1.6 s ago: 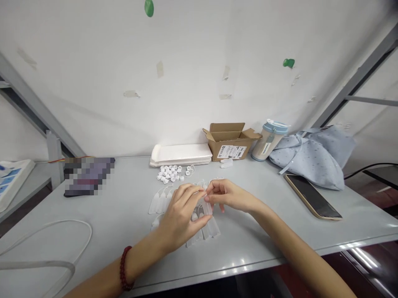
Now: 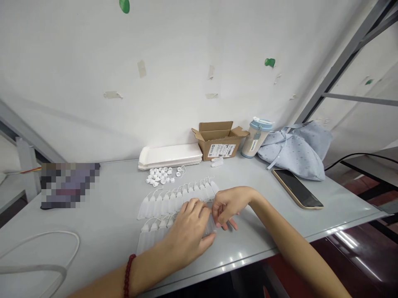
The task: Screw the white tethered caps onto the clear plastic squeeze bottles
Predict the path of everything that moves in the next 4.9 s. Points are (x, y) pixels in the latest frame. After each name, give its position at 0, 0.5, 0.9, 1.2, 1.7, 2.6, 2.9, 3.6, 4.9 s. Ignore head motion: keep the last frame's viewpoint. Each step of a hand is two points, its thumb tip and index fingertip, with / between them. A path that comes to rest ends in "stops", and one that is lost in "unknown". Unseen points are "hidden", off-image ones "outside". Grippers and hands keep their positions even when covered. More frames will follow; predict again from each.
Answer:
clear plastic squeeze bottle: (217, 164) (217, 164) (217, 164) (217, 164) (217, 167) (203, 171) (188, 189) (188, 191) (194, 195)
white tethered nozzle tip: hidden hidden hidden hidden (162, 170) (174, 185) (177, 190) (177, 188) (189, 179)
left hand: (211, 233)/(212, 223) (213, 226)/(209, 212) (179, 169)/(182, 171) (179, 171)/(182, 174) (162, 172)/(165, 174) (172, 183)/(172, 184) (177, 186)/(177, 187) (180, 189)/(181, 190) (192, 201)/(194, 185)
right hand: (218, 230)/(221, 229) (215, 222)/(222, 222) (223, 167)/(218, 164) (224, 167)/(217, 162) (222, 168)/(216, 165) (205, 174)/(202, 170) (190, 191)/(186, 188) (189, 195)/(185, 190) (194, 185)/(185, 187)

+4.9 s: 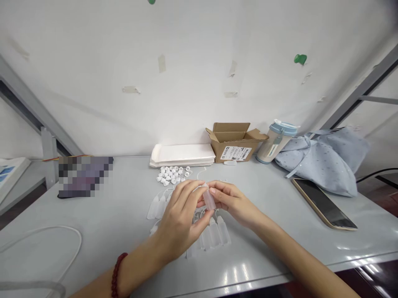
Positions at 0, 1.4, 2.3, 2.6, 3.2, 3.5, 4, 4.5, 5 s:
clear plastic squeeze bottle: (209, 199) (235, 227) stops
clear plastic squeeze bottle: (230, 162) (230, 162) (233, 163) (232, 163) (231, 167) (222, 172) (209, 188) stops
white tethered nozzle tip: (203, 181) hidden (224, 210) stops
white tethered nozzle tip: hidden hidden hidden hidden (191, 162) (190, 171) (197, 190) stops
left hand: (207, 206)/(211, 190) (232, 240)/(235, 227) (187, 172)/(188, 172) (190, 171)/(191, 173) (193, 162)/(195, 163) (190, 173)/(190, 173) (201, 187)/(199, 187) (203, 187)/(202, 188) (203, 188)/(203, 186)
right hand: (210, 189)/(200, 190) (238, 227)/(243, 230) (238, 167)/(233, 162) (235, 169)/(228, 161) (236, 170)/(232, 167) (224, 175)/(220, 170) (212, 194)/(207, 184) (211, 196)/(205, 187) (212, 196)/(205, 187)

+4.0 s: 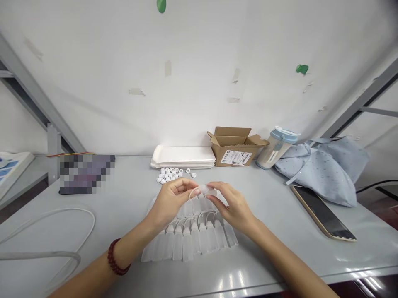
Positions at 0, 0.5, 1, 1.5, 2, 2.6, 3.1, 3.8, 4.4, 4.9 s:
clear plastic squeeze bottle: (208, 190) (207, 193) (208, 193) (208, 194) (211, 195) (215, 202) (241, 233) stops
white tethered nozzle tip: (196, 192) (196, 192) (197, 192) (197, 192) (206, 181) (214, 185) hidden hidden (231, 216) (233, 217)
left hand: (201, 189)/(198, 189) (202, 190)/(201, 191) (202, 190)/(202, 188) (203, 193)/(203, 192) (205, 200)/(209, 190) (215, 209)/(220, 190) (247, 251)/(243, 227) (245, 245)/(237, 229) (182, 180)/(184, 182) (185, 183)/(188, 183)
right hand: (210, 197)/(206, 187) (210, 199)/(204, 190) (211, 199)/(204, 189) (210, 201)/(202, 188) (216, 192)/(205, 185) (219, 196)/(207, 197) (242, 221)/(249, 229) (240, 226)/(245, 231) (234, 227)/(248, 231) (236, 230)/(249, 230)

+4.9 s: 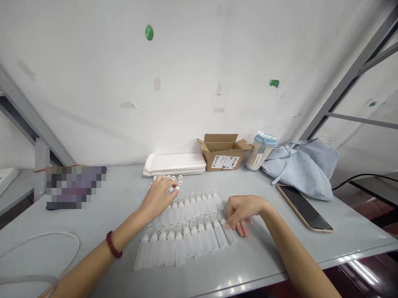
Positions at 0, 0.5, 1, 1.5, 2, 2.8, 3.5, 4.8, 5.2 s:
clear plastic squeeze bottle: (230, 233) (232, 233) (228, 204) (195, 185) (193, 192) (190, 192) (189, 200) (185, 199) (185, 199)
white tethered nozzle tip: (223, 219) (224, 218) (227, 193) (199, 178) (201, 185) (199, 188) (186, 192) (177, 196) (178, 195)
small white screw cap: (177, 188) (175, 195) (179, 197) (179, 194) (178, 192) (174, 191) (180, 198) (177, 199) (177, 199)
left hand: (177, 189)/(180, 190) (175, 195)/(178, 195) (178, 199)/(181, 197) (179, 195)/(182, 191) (180, 193)/(181, 190) (175, 190)/(178, 185) (182, 197)/(182, 203) (180, 197)/(182, 199) (181, 197)/(182, 198)
right hand: (225, 231)/(238, 230) (227, 233)/(239, 233) (227, 203)/(230, 207) (191, 187)/(192, 186) (187, 196)/(189, 192) (186, 197)/(186, 190) (183, 204)/(179, 199) (183, 205)/(182, 197) (184, 204)/(183, 193)

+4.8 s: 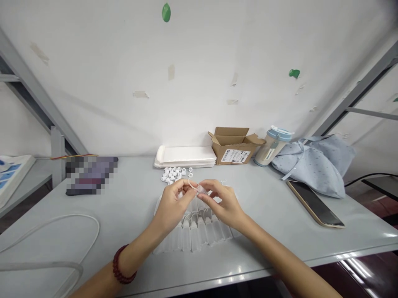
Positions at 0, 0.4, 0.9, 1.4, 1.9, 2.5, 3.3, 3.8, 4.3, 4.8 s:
clear plastic squeeze bottle: (201, 190) (201, 189) (201, 191) (197, 189) (195, 196) (195, 196) (202, 193) (202, 194) (204, 190) (205, 191)
white tethered nozzle tip: (193, 186) (194, 186) (194, 184) (188, 179) (188, 185) (188, 186) (189, 184) (193, 195) stops
small white screw cap: (194, 190) (194, 189) (195, 190) (181, 189) (188, 199) (183, 195) (196, 190) (199, 192) (200, 192) (201, 195)
left hand: (198, 188)/(198, 189) (198, 188)/(198, 189) (200, 188)/(200, 192) (186, 180)/(187, 175) (189, 181)/(184, 167) (186, 181)/(175, 164) (194, 181)/(192, 186) (200, 190)/(199, 198) (203, 191)/(202, 197) (204, 197)/(201, 203)
right hand: (200, 195)/(198, 188) (201, 194)/(199, 184) (201, 195)/(198, 186) (199, 195)/(193, 191) (195, 198)/(190, 198) (194, 199)/(190, 198) (200, 195)/(194, 191) (202, 192)/(198, 191) (203, 191)/(200, 188) (205, 191)/(201, 188)

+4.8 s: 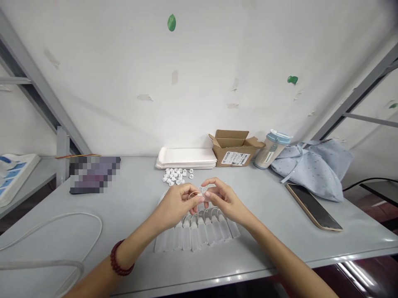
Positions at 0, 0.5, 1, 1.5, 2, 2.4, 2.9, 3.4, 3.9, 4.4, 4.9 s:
clear plastic squeeze bottle: (205, 191) (206, 191) (207, 191) (207, 192) (207, 192) (208, 191) (209, 193) (209, 194) (211, 194) (212, 198) (233, 171)
white tethered nozzle tip: (196, 194) (198, 198) (196, 202) (198, 204) (197, 200) (199, 208) hidden hidden hidden hidden hidden
small white screw cap: (201, 195) (202, 196) (202, 196) (204, 198) (206, 199) (207, 201) (208, 200) (207, 203) (207, 200) (207, 201) hidden
left hand: (205, 197)/(202, 203) (208, 195)/(205, 202) (208, 199)/(210, 196) (210, 200)/(207, 207) (208, 197)/(206, 210) (207, 204)/(206, 212) (205, 197)/(202, 213) (207, 207)/(207, 212) (206, 193)/(205, 213) (208, 204)/(202, 216) (178, 180)/(182, 178)
right hand: (205, 192)/(202, 188) (207, 191)/(203, 189) (206, 190)/(204, 187) (210, 190)/(205, 187) (207, 190)/(205, 187) (207, 189)/(205, 187) (209, 187)/(207, 185) (208, 190)/(206, 191) (210, 187)/(208, 190) (208, 184)/(216, 198) (230, 165)/(229, 172)

